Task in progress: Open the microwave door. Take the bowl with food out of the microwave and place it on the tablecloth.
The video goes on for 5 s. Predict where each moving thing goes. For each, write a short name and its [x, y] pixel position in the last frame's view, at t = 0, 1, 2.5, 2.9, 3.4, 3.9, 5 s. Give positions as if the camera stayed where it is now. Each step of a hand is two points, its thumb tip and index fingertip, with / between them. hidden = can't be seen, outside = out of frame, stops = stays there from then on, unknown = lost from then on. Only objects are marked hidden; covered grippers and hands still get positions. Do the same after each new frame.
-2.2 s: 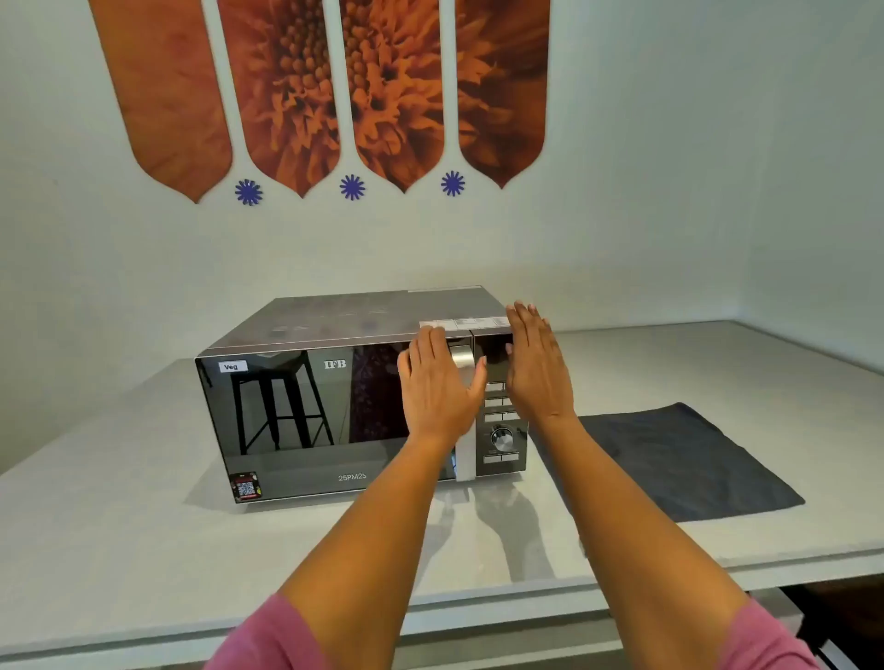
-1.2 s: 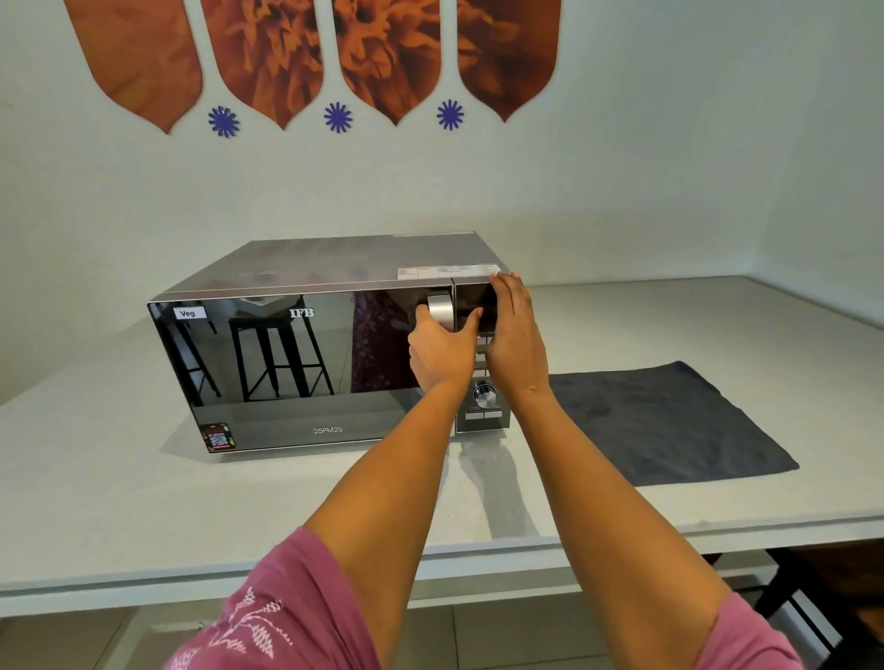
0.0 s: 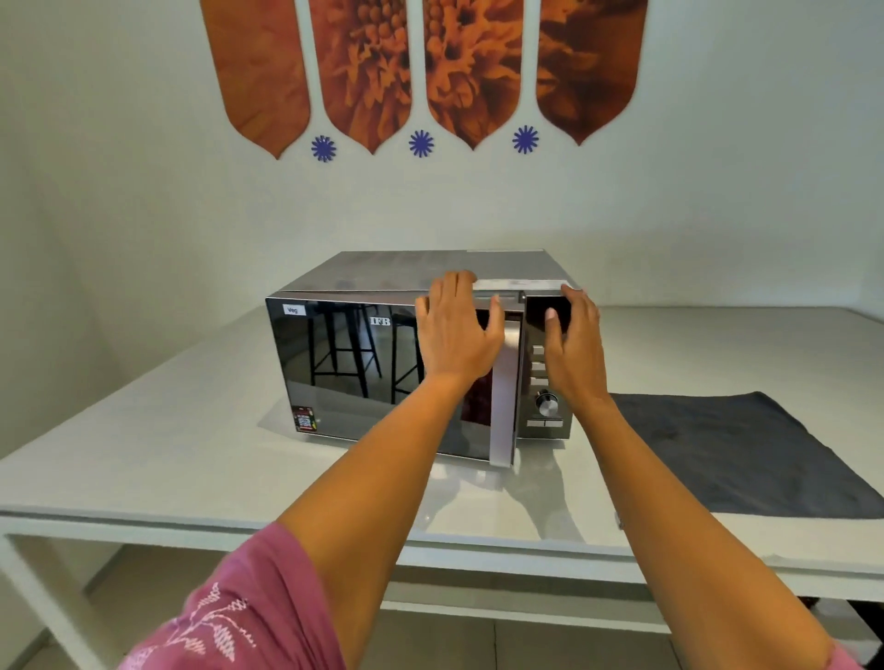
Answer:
mirrored microwave door: [391, 376] [375, 409] [212, 453] [214, 451] [209, 461] [185, 448] [185, 448]
left hand: [493, 300]/[476, 294] [371, 315]/[329, 296] [177, 365]/[209, 329] [209, 369]/[214, 327] [270, 335]/[219, 307] [344, 354]/[316, 337] [360, 326]/[368, 348]
right hand: [551, 313]/[560, 289] [492, 319]/[457, 336] [79, 443]/[59, 409] [81, 449]/[65, 406] [190, 441]/[177, 398] [336, 442]/[328, 426] [458, 331]/[455, 344]

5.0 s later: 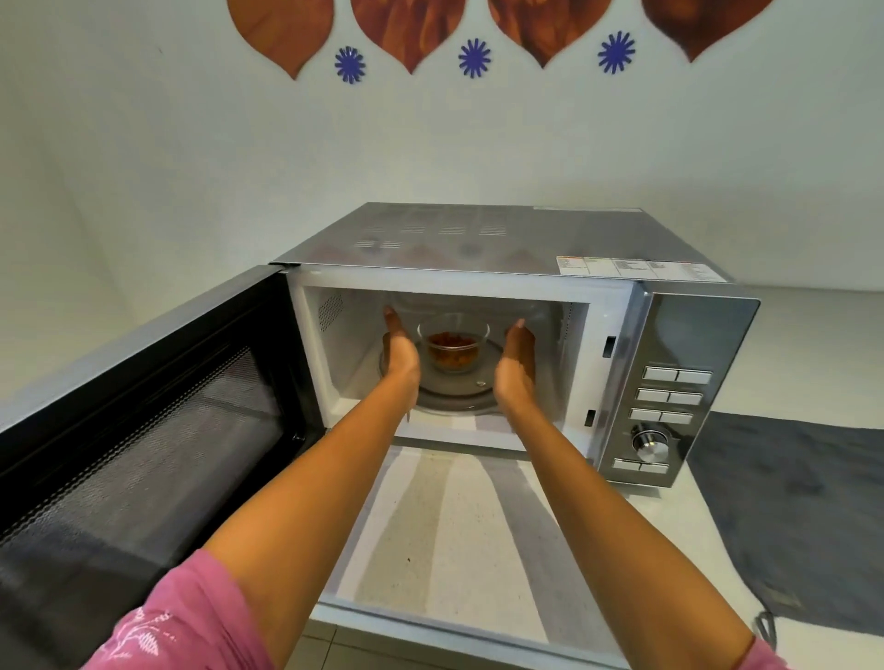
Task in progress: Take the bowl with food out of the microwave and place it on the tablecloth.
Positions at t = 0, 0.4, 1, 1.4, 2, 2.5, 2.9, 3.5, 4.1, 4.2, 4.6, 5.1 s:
glass bowl of orange food: [453, 344] [453, 344] [454, 345] [461, 347] [480, 413] [527, 486] [619, 509] [770, 527] [879, 540] outside outside outside
left hand: [387, 309]/[396, 334] [396, 309]/[423, 325] [403, 314]/[424, 328] [408, 315]/[426, 324] [411, 371]/[440, 371] [458, 446]/[494, 438] [563, 459]/[596, 456] [724, 467]/[759, 483] [818, 464]/[847, 483] [829, 458]/[852, 472] [854, 434]/[861, 447] [862, 434]/[872, 445]
right hand: [520, 323]/[510, 335] [513, 314]/[499, 321] [505, 313]/[482, 330] [514, 318]/[484, 333] [545, 385]/[512, 387] [608, 468]/[562, 453] [714, 512]/[653, 477] outside/[812, 518] outside outside outside outside

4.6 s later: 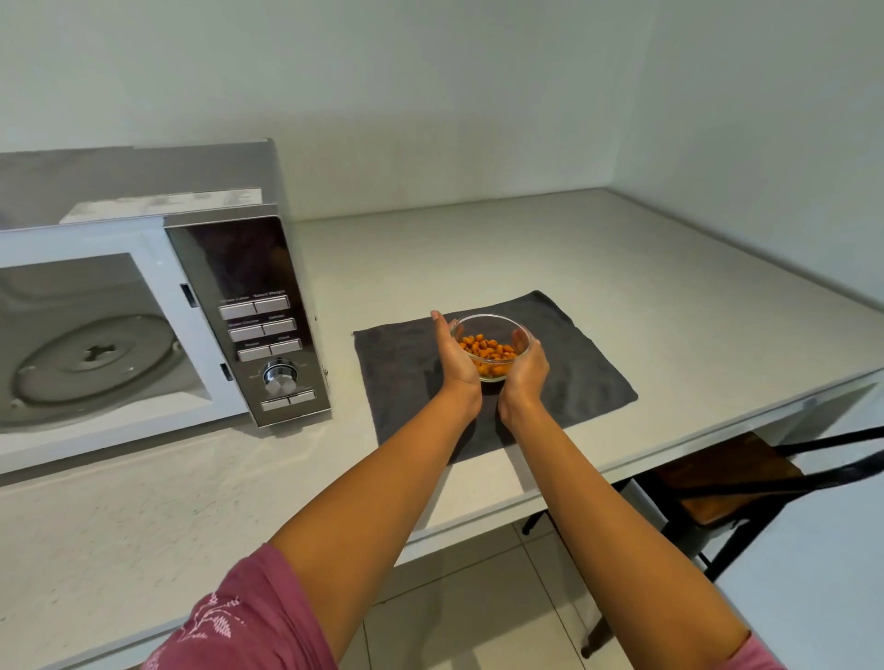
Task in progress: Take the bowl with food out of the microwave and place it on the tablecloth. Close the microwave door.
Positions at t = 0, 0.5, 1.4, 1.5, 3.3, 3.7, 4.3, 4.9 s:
left hand: [440, 315]/[464, 322] [451, 313]/[473, 318] [471, 311]/[454, 296] [464, 308]/[450, 288] unknown
right hand: [526, 342]/[512, 332] [534, 335]/[519, 326] [555, 317]/[560, 309] [544, 304]/[550, 292] unknown

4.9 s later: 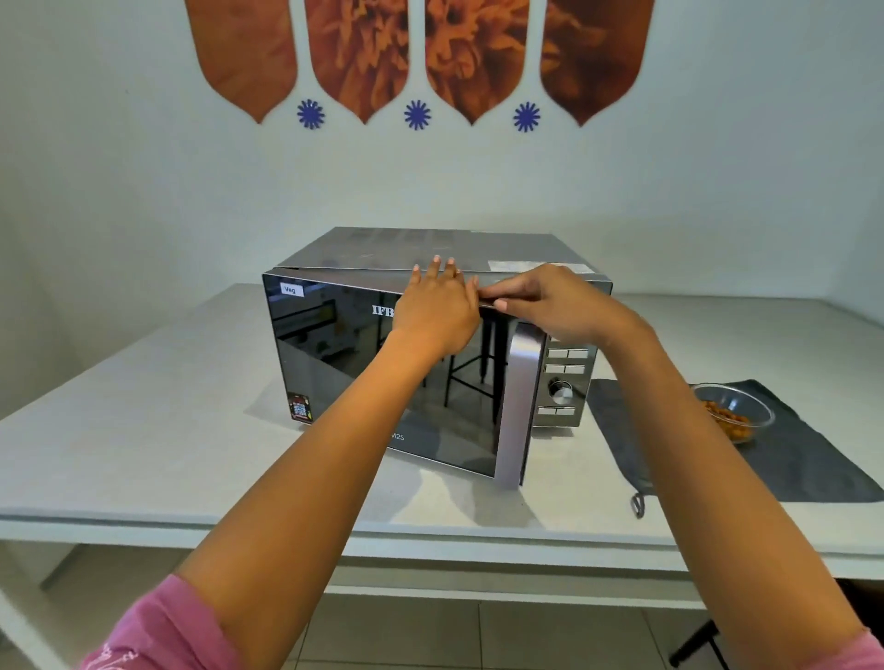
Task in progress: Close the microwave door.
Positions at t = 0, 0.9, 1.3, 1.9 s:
mirrored microwave door: [389, 373] [397, 351] stops
left hand: [469, 284]/[454, 269] [480, 275]/[468, 251] stops
right hand: [497, 302]/[473, 289] [504, 277]/[520, 258] stops

